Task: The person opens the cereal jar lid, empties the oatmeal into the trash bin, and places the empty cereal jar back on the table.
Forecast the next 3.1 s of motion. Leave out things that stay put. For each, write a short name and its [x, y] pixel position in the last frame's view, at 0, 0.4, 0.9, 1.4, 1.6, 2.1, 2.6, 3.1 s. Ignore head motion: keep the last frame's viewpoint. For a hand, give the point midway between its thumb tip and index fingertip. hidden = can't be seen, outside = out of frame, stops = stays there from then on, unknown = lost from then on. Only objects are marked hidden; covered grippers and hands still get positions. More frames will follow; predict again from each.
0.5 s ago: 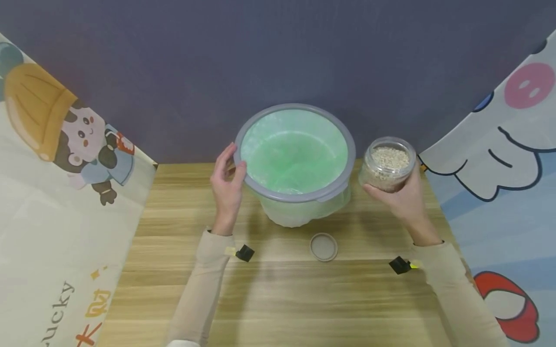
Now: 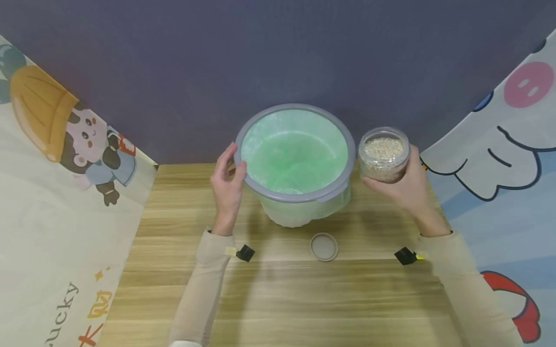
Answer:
clear plastic oatmeal jar: [384, 156] [379, 142] [373, 134] [369, 125] [367, 114] [361, 88] [361, 94] [362, 104]
left hand: [240, 152] [240, 152] [242, 152] [247, 149] [250, 143] [257, 125] [257, 129] [253, 136]
right hand: [384, 160] [384, 146] [380, 137] [376, 128] [375, 116] [369, 89] [371, 94] [374, 105]

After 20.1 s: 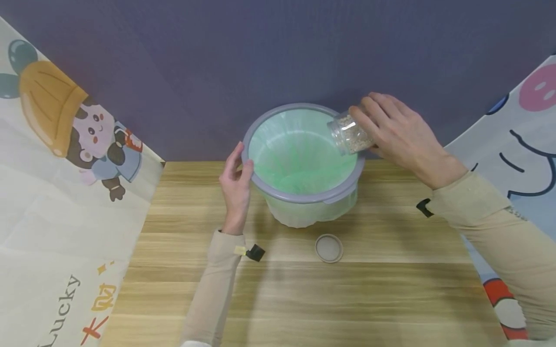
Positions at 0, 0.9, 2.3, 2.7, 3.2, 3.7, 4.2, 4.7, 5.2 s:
right hand: [365, 130] [365, 128] [365, 127] [365, 126] [362, 122] [361, 117] stops

